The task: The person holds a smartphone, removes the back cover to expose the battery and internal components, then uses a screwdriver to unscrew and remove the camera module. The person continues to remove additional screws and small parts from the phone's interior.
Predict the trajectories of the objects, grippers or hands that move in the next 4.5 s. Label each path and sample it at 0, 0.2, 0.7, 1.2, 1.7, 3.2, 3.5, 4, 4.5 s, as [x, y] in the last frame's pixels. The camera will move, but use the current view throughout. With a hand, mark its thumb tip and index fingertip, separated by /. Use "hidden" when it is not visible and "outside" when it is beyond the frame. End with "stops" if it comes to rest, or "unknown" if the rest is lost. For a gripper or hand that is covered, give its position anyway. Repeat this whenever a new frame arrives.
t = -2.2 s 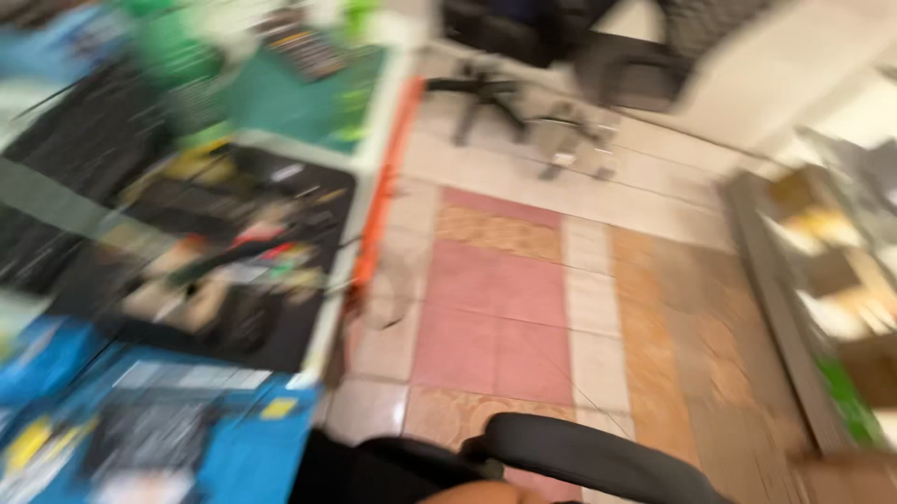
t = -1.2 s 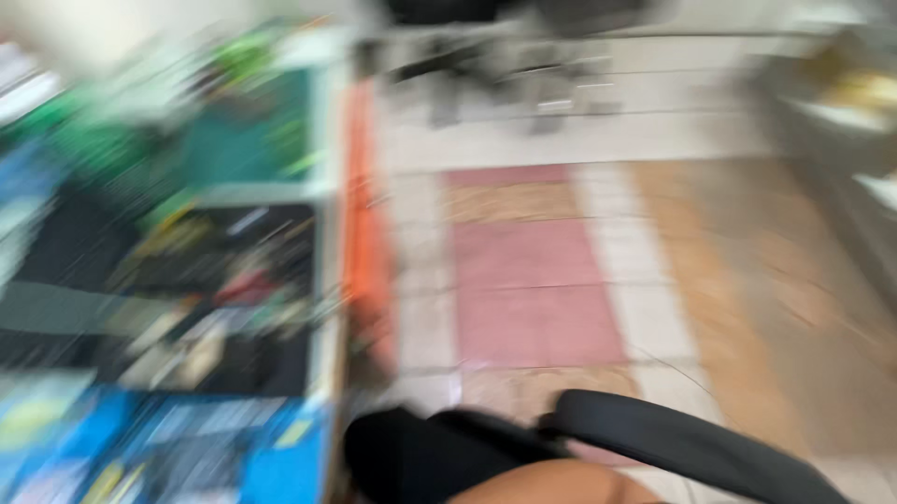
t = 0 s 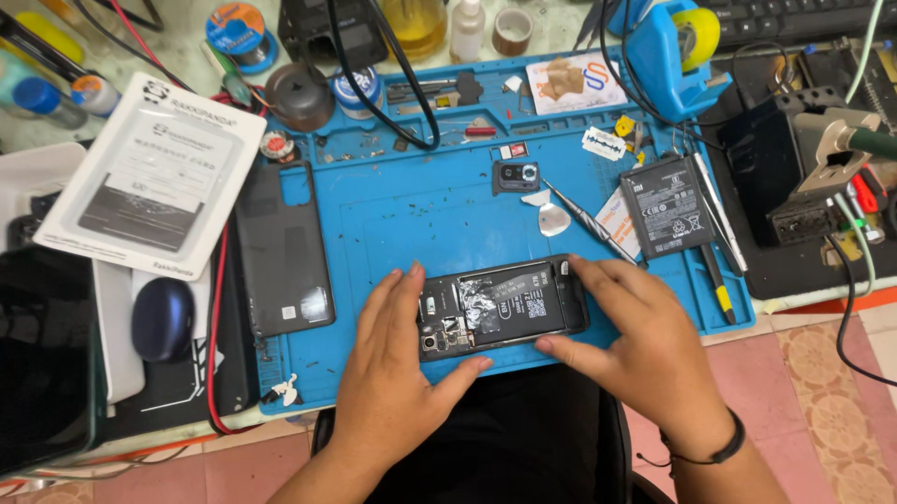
opened black smartphone: [498, 307] [499, 302] [497, 294] [500, 289] [519, 292] [588, 376] [592, 363] [602, 349] [577, 339]
left hand: [481, 365]/[411, 271] [478, 354]/[407, 266] [474, 349]/[405, 262] [473, 345]/[409, 262] [519, 341]/[489, 264] [578, 443]/[590, 295] [557, 417]/[598, 297] [587, 326]/[615, 275] [619, 277]/[626, 272]
right hand: [539, 345]/[571, 254] [540, 340]/[570, 257] [550, 332]/[575, 255] [557, 337]/[587, 274] [575, 354]/[596, 310] [576, 441]/[629, 446] [588, 418]/[625, 430] [598, 415]/[625, 423] [612, 346]/[627, 377]

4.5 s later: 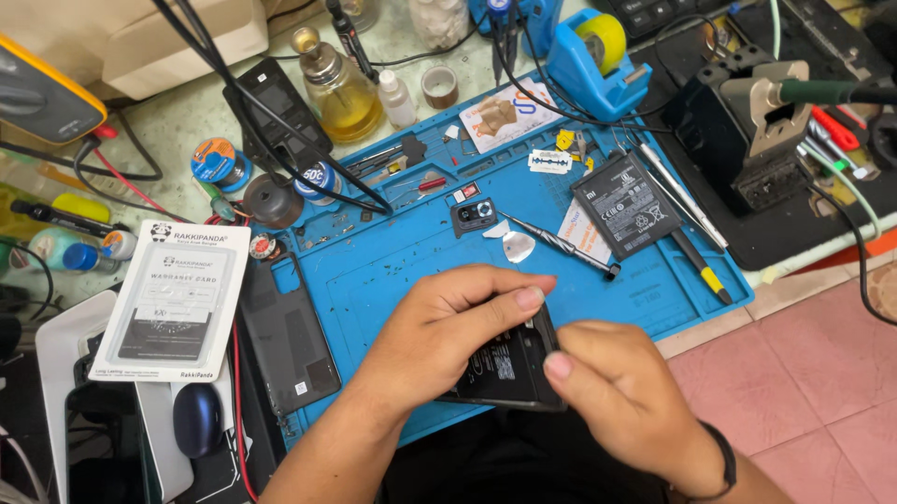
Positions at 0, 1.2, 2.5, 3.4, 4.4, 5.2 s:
opened black smartphone: [502, 364] [493, 371] [463, 342] [432, 353] [442, 351] [442, 350]
silver precision screwdriver: [563, 246] [563, 246] [563, 246] [515, 270] [519, 337] [523, 326]
left hand: [529, 301]/[548, 292] [507, 314]/[517, 318] [512, 380]/[496, 259] [457, 407]/[348, 335] [397, 391]/[337, 304] [435, 421]/[314, 340]
right hand: [549, 363]/[579, 389] [538, 375]/[574, 387] [549, 356]/[558, 374] [494, 286]/[484, 269] [493, 353]/[479, 330] [489, 349]/[469, 320]

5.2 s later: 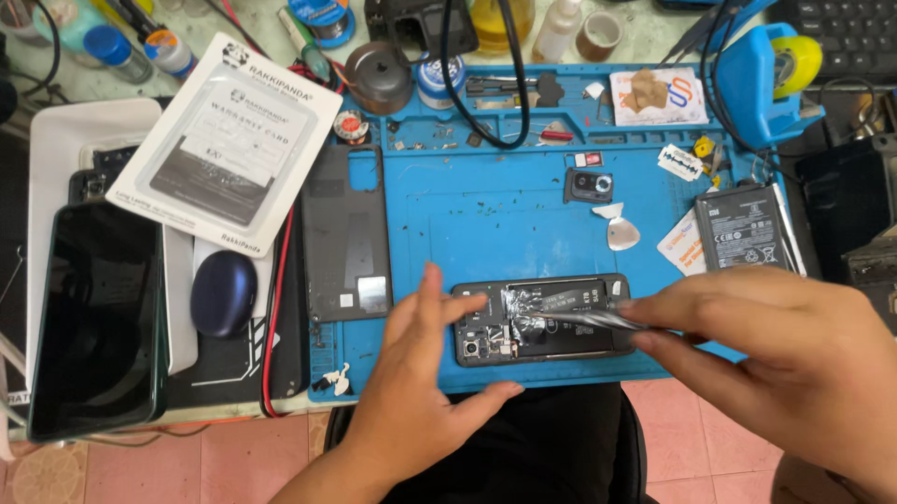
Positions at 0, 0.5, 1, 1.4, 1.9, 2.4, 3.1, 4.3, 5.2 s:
opened black smartphone: [544, 321] [524, 324] [481, 332] [479, 333] [480, 332] [491, 324] [547, 323] [539, 329] [530, 316]
silver precision screwdriver: [610, 321] [533, 315] hidden hidden hidden hidden [555, 193] [548, 316] [537, 352]
left hand: [512, 390]/[418, 260] [513, 382]/[406, 263] [508, 375]/[408, 262] [507, 373]/[411, 263] [509, 373]/[415, 264] [509, 374]/[413, 267] [515, 372]/[398, 269] [457, 359]/[363, 270] [499, 373]/[402, 275]
right hand: [641, 346]/[630, 307] [551, 354]/[539, 326] [527, 349]/[516, 322] [528, 356]/[503, 320] [538, 357]/[524, 334] [542, 362]/[543, 344] [542, 209]/[563, 183] [566, 323]/[566, 307] [549, 398]/[550, 369]

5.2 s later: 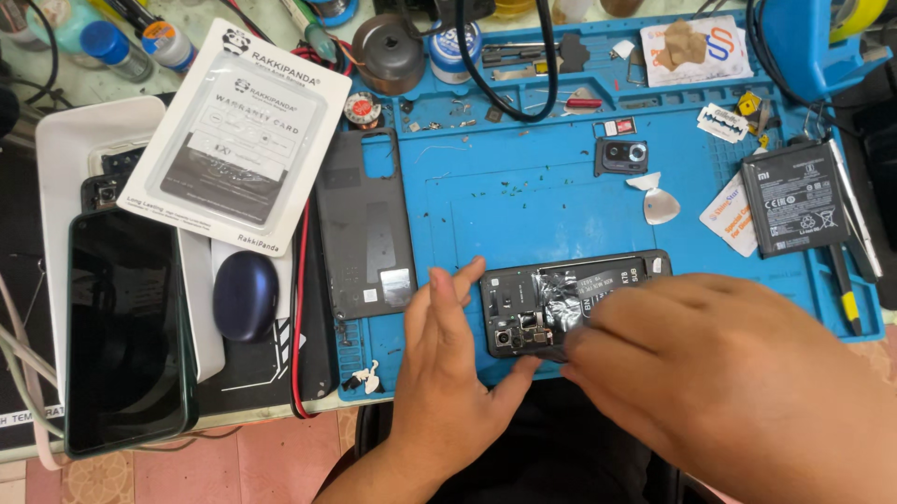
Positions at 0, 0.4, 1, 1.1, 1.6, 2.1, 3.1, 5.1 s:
opened black smartphone: [568, 300] [564, 299] [574, 288] [570, 284] [581, 278] [599, 290] [590, 307] [600, 298]
silver precision screwdriver: [575, 336] [552, 340] hidden hidden hidden hidden [586, 235] [617, 223]
left hand: [535, 360]/[431, 266] [536, 358]/[439, 270] [535, 354]/[449, 265] [536, 353]/[448, 265] [539, 356]/[447, 264] [538, 352]/[446, 263] [541, 360]/[448, 265] [553, 359]/[496, 272]
right hand: [595, 390]/[596, 359] [582, 400]/[586, 376] [579, 406]/[561, 375] [576, 402]/[554, 371] [579, 390]/[573, 371] [549, 401]/[559, 371] [611, 247]/[609, 220] unknown

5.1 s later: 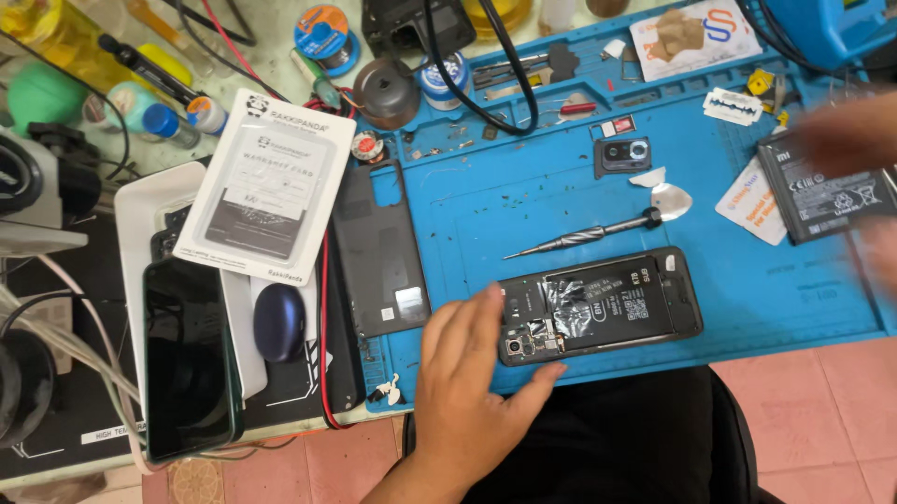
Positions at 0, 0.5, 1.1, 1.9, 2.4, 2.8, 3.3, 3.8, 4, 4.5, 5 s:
opened black smartphone: [596, 305] [542, 336] [575, 318] [581, 314] [561, 314] [549, 316] [532, 298] [551, 287] [552, 296] [564, 292] [578, 296]
black camera module cover: [622, 155] [622, 155] [622, 155] [629, 159] [606, 291] [600, 309] [526, 347] [520, 344] [520, 340] [535, 340] [536, 344]
left hand: [555, 367]/[485, 288] [551, 372]/[514, 313] [550, 370]/[498, 297] [552, 369]/[489, 294] [550, 369]/[471, 281] [551, 372]/[473, 279] [548, 372]/[467, 278] [497, 348]/[449, 270] [502, 350]/[457, 276] [518, 361]/[502, 300] [543, 379]/[535, 340]

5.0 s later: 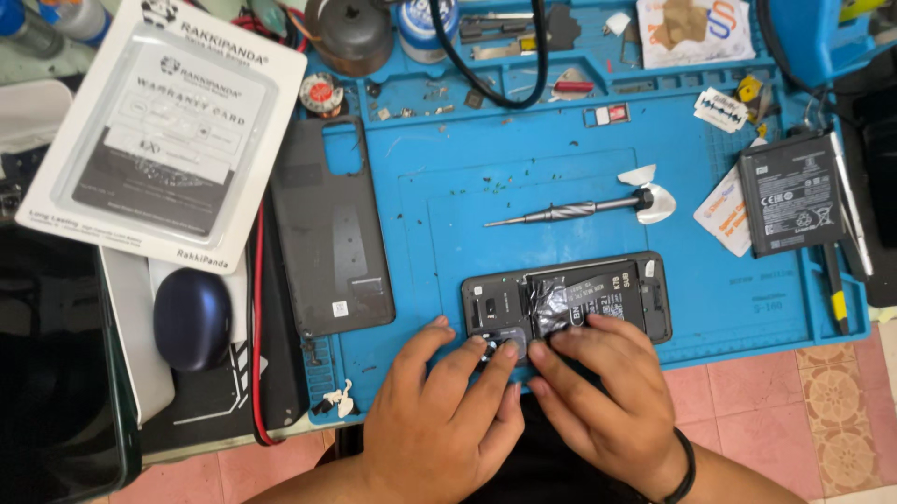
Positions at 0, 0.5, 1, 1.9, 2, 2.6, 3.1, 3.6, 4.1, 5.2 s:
silver precision screwdriver: [570, 211] [570, 211] [570, 217] [615, 249] [609, 242] [582, 313] [583, 337] [574, 346] [580, 344] [625, 349]
left hand: [514, 391]/[510, 349] [514, 399]/[508, 349] [521, 408]/[477, 358] [458, 357]/[401, 281] [463, 349]/[407, 274] [471, 362]/[385, 255] [468, 351]/[394, 267] [473, 361]/[409, 323] [471, 356]/[398, 321] [531, 413]/[449, 328]
right hand: [534, 379]/[537, 350] [541, 382]/[541, 354] [601, 232]/[606, 215] [658, 261]/[665, 244] [648, 257]/[655, 241] [639, 315]/[628, 304] [636, 346]/[633, 328] [622, 363]/[621, 335] [629, 360]/[621, 338] [671, 364]/[664, 336]

